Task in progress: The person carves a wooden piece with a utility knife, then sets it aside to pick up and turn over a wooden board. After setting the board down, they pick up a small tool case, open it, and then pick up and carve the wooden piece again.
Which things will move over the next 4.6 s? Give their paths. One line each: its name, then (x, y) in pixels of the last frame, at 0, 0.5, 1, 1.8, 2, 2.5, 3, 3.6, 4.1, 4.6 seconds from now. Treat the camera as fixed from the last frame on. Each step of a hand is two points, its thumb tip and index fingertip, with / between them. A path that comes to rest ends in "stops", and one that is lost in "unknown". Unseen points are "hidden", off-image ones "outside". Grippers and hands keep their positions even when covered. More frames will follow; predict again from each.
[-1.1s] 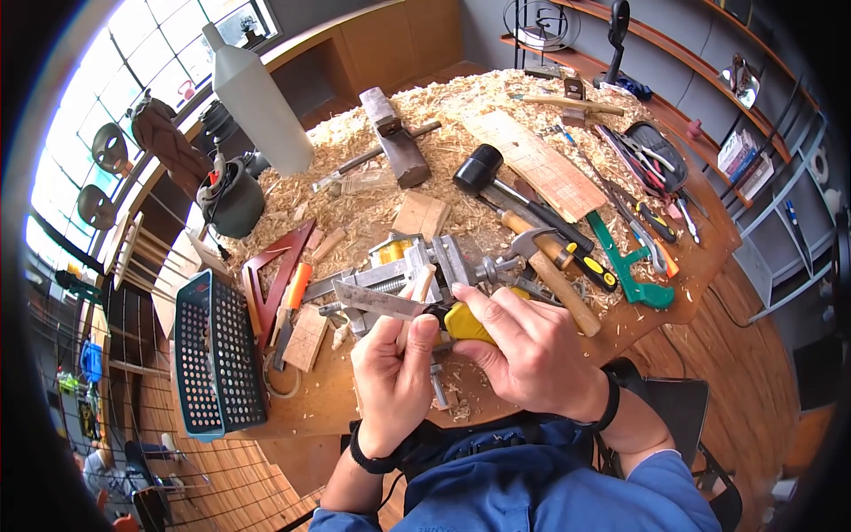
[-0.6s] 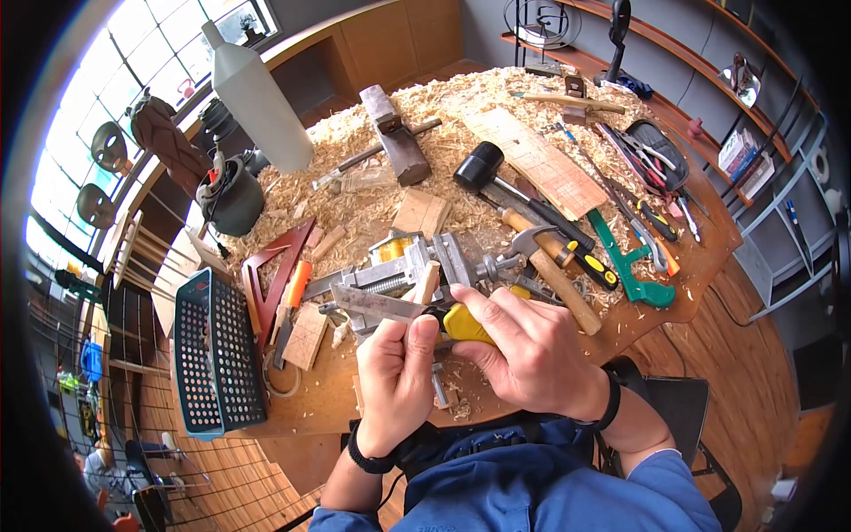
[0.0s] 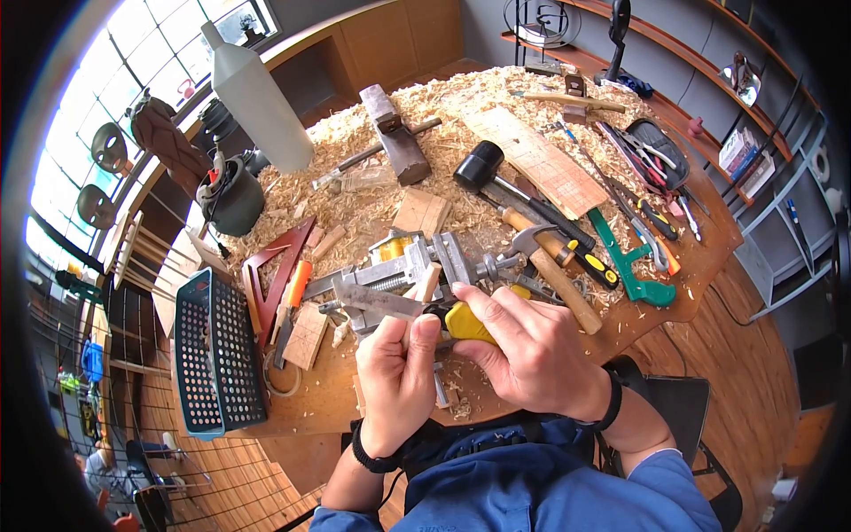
yellow utility knife: (457, 319) (457, 320) (458, 317) (490, 285) (499, 275) (495, 277) (468, 309) (443, 327) (313, 311) (306, 308)
small pale wooden stick: (422, 298) (420, 298) (421, 298) (396, 289) (367, 281) (365, 281) (413, 282) (410, 294) (247, 293) (238, 303)
left hand: (424, 317)/(435, 301) (429, 319)/(435, 290) (434, 314)/(425, 344) (396, 306)/(383, 265) (373, 301)/(359, 261) (362, 300)/(377, 269) (414, 319)/(427, 290) (432, 317)/(440, 287) (261, 308)/(272, 275) (247, 313)/(259, 277)
right hand: (462, 348)/(461, 285) (459, 350)/(460, 283) (461, 346)/(465, 280) (480, 309)/(497, 247) (489, 301)/(508, 247) (495, 303)/(495, 257) (470, 335)/(472, 278) (444, 358)/(446, 301) (508, 347)/(466, 319) (487, 387)/(453, 373)

